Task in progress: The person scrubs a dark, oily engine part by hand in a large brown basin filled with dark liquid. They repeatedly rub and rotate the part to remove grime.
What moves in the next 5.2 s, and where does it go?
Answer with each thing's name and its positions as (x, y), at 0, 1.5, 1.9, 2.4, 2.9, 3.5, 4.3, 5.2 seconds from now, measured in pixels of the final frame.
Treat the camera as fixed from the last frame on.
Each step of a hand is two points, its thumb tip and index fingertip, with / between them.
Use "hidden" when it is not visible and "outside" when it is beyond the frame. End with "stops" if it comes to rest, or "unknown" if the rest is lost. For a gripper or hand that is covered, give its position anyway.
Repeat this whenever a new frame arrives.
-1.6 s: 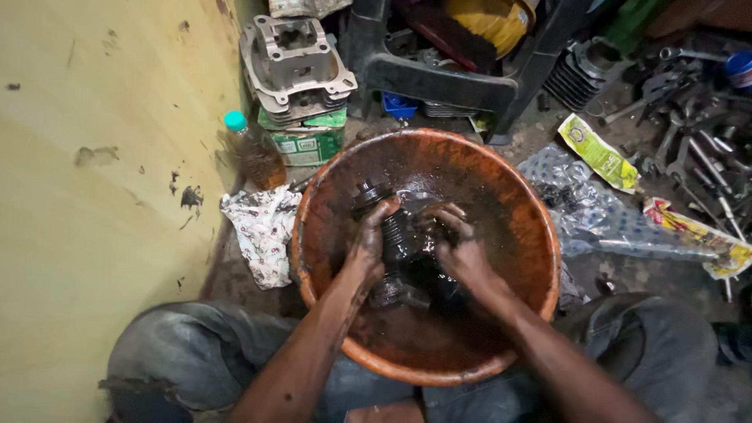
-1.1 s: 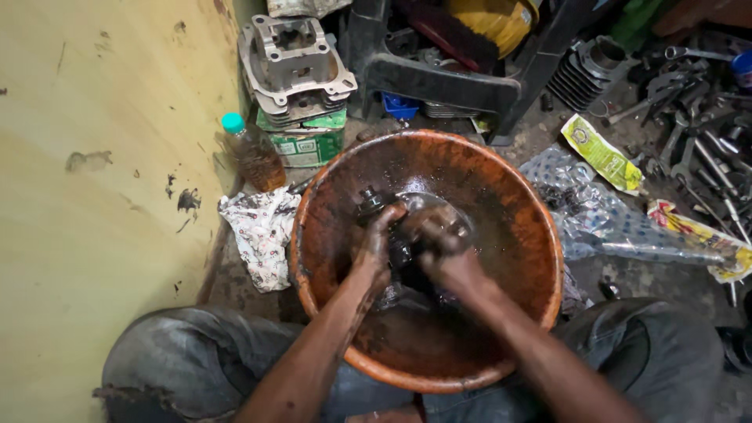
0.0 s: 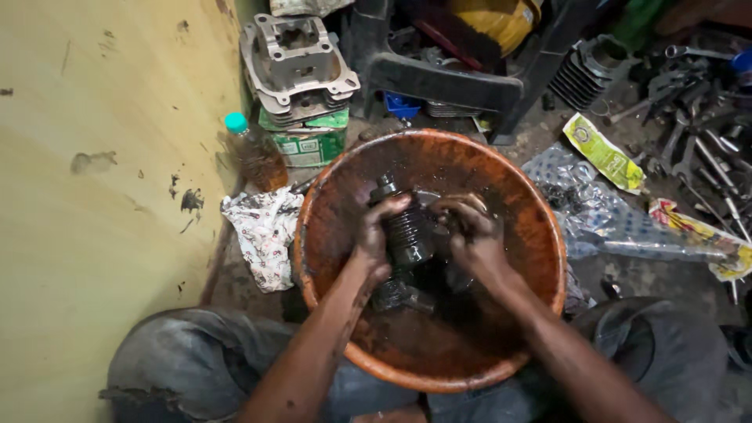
black ribbed cylindrical engine part: (405, 229) (394, 229) (398, 233) (406, 246) (412, 239) (408, 237) (404, 241) (399, 232)
small gray scouring piece: (442, 223) hidden hidden hidden (448, 216) (456, 228) (439, 242) hidden
left hand: (405, 199)/(419, 198) (399, 203)/(389, 199) (393, 198)/(404, 202) (407, 203)/(416, 203) (394, 206)/(414, 203) (384, 207)/(400, 206) (385, 205)/(383, 201) (371, 198)/(403, 202)
right hand: (457, 230)/(442, 210) (433, 248)/(413, 234) (450, 236)/(444, 219) (448, 232)/(435, 209) (451, 225)/(436, 202) (458, 243)/(446, 215) (438, 251)/(418, 226) (462, 237)/(461, 216)

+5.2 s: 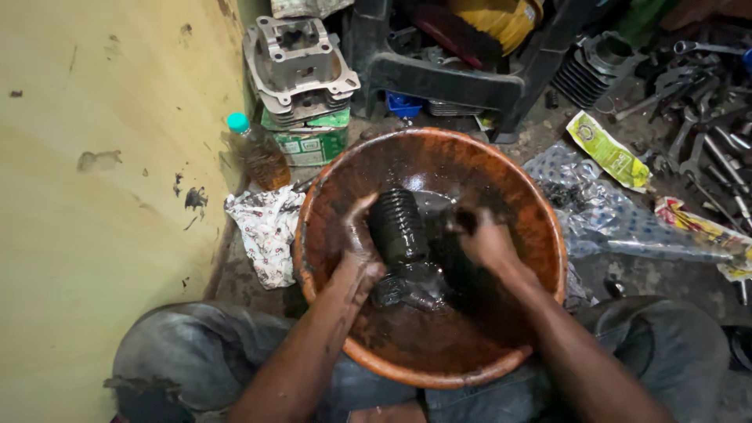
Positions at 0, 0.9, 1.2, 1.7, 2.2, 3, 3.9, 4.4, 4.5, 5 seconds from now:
black ribbed cylindrical engine part: (398, 228) (397, 233) (399, 234) (403, 235) (411, 236) (422, 220) (440, 238) (446, 240) (447, 242) (407, 237)
small gray scouring piece: hidden (423, 242) (435, 243) hidden hidden (463, 211) (446, 205) hidden hidden hidden
left hand: (370, 194)/(403, 199) (383, 200)/(391, 195) (382, 203)/(393, 201) (405, 206)/(401, 201) (419, 227)/(412, 199) (440, 254)/(429, 190) (434, 270)/(402, 186) (426, 280)/(417, 190) (430, 278)/(418, 190) (429, 232)/(407, 188)
right hand: (462, 234)/(462, 213) (432, 252)/(416, 231) (440, 246)/(423, 229) (437, 226)/(424, 207) (459, 231)/(467, 215) (453, 208)/(464, 196) (456, 207)/(448, 198) (473, 235)/(447, 203) (474, 238)/(448, 205) (465, 211)/(469, 197)

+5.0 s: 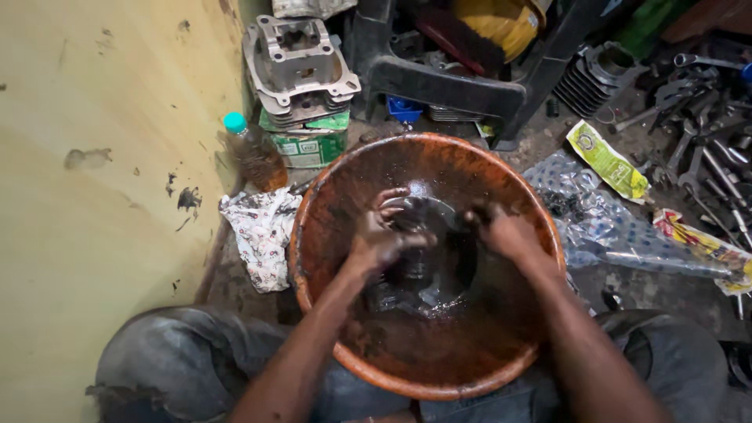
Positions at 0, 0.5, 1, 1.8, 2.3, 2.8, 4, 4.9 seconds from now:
black ribbed cylindrical engine part: (408, 241) (400, 233) (392, 236) (403, 235) (388, 223) (414, 225) (422, 229) (414, 221)
left hand: (430, 237)/(409, 192) (379, 199)/(388, 192) (395, 208)/(381, 198) (393, 206)/(372, 193) (365, 189)/(390, 194) (385, 188)/(422, 204) (417, 233)/(418, 201) (417, 255)/(408, 189)
right hand: (467, 217)/(470, 202) (439, 234)/(434, 206) (422, 266)/(411, 225) (441, 223)/(428, 201) (453, 244)/(470, 231) (428, 236)/(418, 194) (445, 243)/(433, 197) (462, 251)/(417, 225)

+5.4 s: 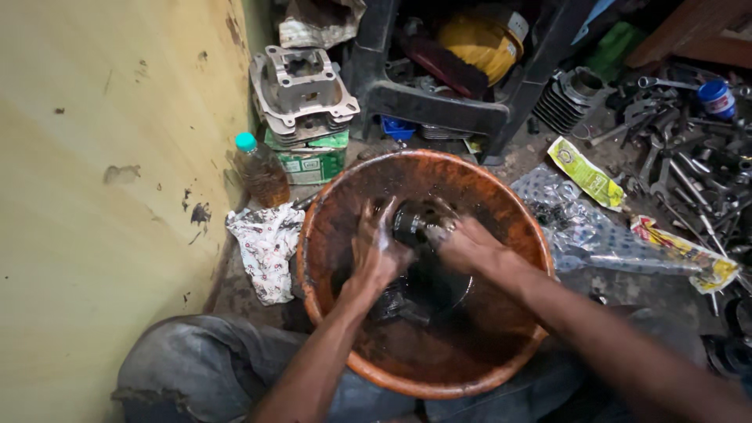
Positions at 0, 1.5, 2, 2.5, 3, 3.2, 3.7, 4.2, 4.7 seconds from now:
black ribbed cylindrical engine part: (412, 226) (396, 211) (391, 213) (397, 217) (396, 217) (388, 213) (396, 217) (390, 214) (396, 216)
left hand: (415, 246)/(394, 197) (366, 177)/(375, 169) (375, 204)/(369, 173) (381, 187)/(381, 179) (383, 209)/(385, 178) (371, 198)/(362, 168) (375, 210)/(366, 181) (383, 212)/(376, 182) (383, 215)/(379, 188)
right hand: (437, 238)/(427, 226) (414, 253)/(394, 223) (386, 283)/(379, 253) (415, 259)/(396, 231) (426, 268)/(386, 234) (421, 258)/(380, 233) (429, 269)/(390, 224) (423, 252)/(378, 217) (438, 245)/(385, 206)

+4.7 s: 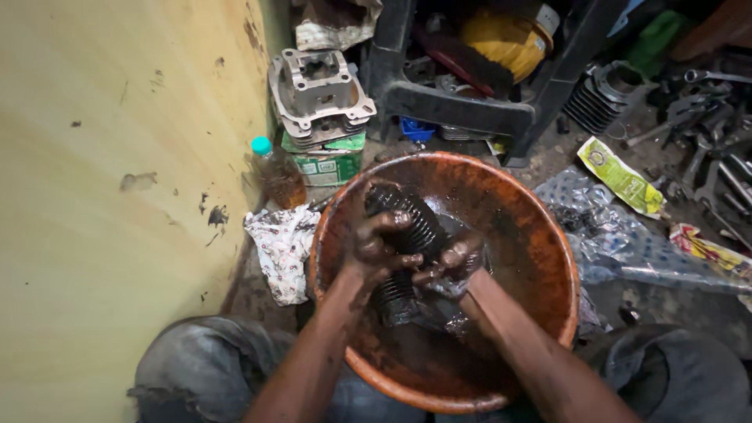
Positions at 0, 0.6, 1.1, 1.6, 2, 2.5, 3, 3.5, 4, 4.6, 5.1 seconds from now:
black ribbed cylindrical engine part: (409, 224) (399, 221) (408, 222) (400, 217) (394, 218) (390, 226) (392, 228) (381, 228) (376, 231) (383, 231) (392, 234)
dark oily scrubbing rag: hidden hidden hidden (605, 219) (612, 187) (453, 244) (470, 264) (476, 269) (468, 262) (460, 266) (431, 227)
left hand: (396, 223)/(393, 194) (375, 195)/(369, 177) (399, 199)/(381, 189) (382, 194)/(371, 179) (367, 193)/(376, 172) (365, 195)/(379, 188) (367, 199)/(381, 197) (349, 200)/(373, 197) (351, 200)/(380, 202) (355, 200)/(379, 202) (375, 202)/(389, 205)
right hand: (451, 257)/(398, 214) (446, 239)/(408, 230) (480, 208)/(456, 210) (592, 182)/(605, 165) (594, 180)/(598, 181) (435, 253)/(437, 232) (471, 275)/(466, 267) (478, 280)/(483, 280) (472, 271)/(475, 277) (464, 286)/(453, 261) (458, 225)/(456, 225)

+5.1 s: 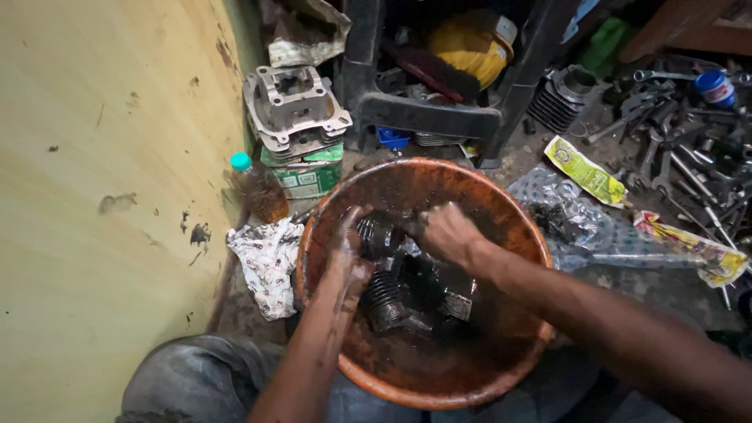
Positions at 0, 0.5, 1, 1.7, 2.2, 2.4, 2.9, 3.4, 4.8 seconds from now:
black ribbed cylindrical engine part: (376, 235) (380, 230) (382, 224) (376, 223) (395, 237) (391, 237) (358, 215) (361, 224) (370, 233)
dark oily scrubbing rag: (414, 226) (412, 236) (410, 248) hidden hidden hidden (411, 253) (451, 252) (444, 256)
left hand: (358, 205)/(371, 207) (356, 209)/(367, 192) (349, 190)/(369, 187) (353, 197)/(363, 180) (379, 210)/(390, 204) (371, 210)/(388, 203) (316, 194)/(346, 179) (325, 201)/(342, 186) (339, 207)/(359, 209)
right hand: (439, 222)/(437, 222) (386, 285)/(381, 252) (413, 250)/(408, 241) (399, 271)/(387, 256) (392, 282)/(380, 264) (398, 278)/(381, 264) (414, 281)/(390, 254) (455, 259)/(460, 252) (443, 282)/(450, 265)

